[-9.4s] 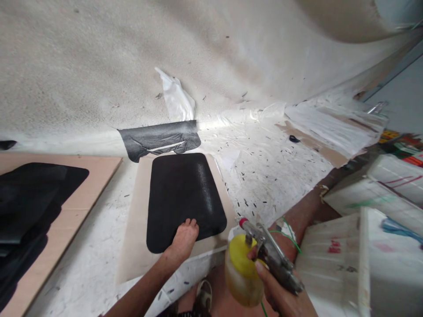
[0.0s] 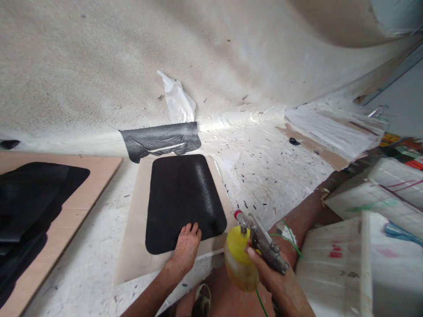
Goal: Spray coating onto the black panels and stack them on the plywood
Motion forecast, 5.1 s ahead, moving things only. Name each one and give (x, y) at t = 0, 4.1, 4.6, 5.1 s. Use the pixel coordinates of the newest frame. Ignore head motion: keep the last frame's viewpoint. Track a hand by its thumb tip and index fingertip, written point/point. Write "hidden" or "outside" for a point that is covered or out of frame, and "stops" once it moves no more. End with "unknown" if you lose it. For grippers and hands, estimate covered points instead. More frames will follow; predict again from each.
spray gun with yellow cup: (251, 248) hidden hidden (245, 273)
black panel: (183, 202) outside hidden hidden
left hand: (195, 241)/(199, 236) outside (198, 256)/(207, 241) (206, 251)/(214, 236)

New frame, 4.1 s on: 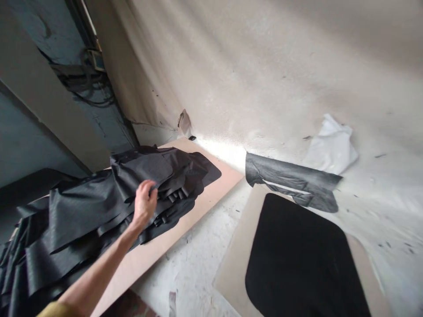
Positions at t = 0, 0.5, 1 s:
left hand: (154, 191)/(155, 187) outside outside

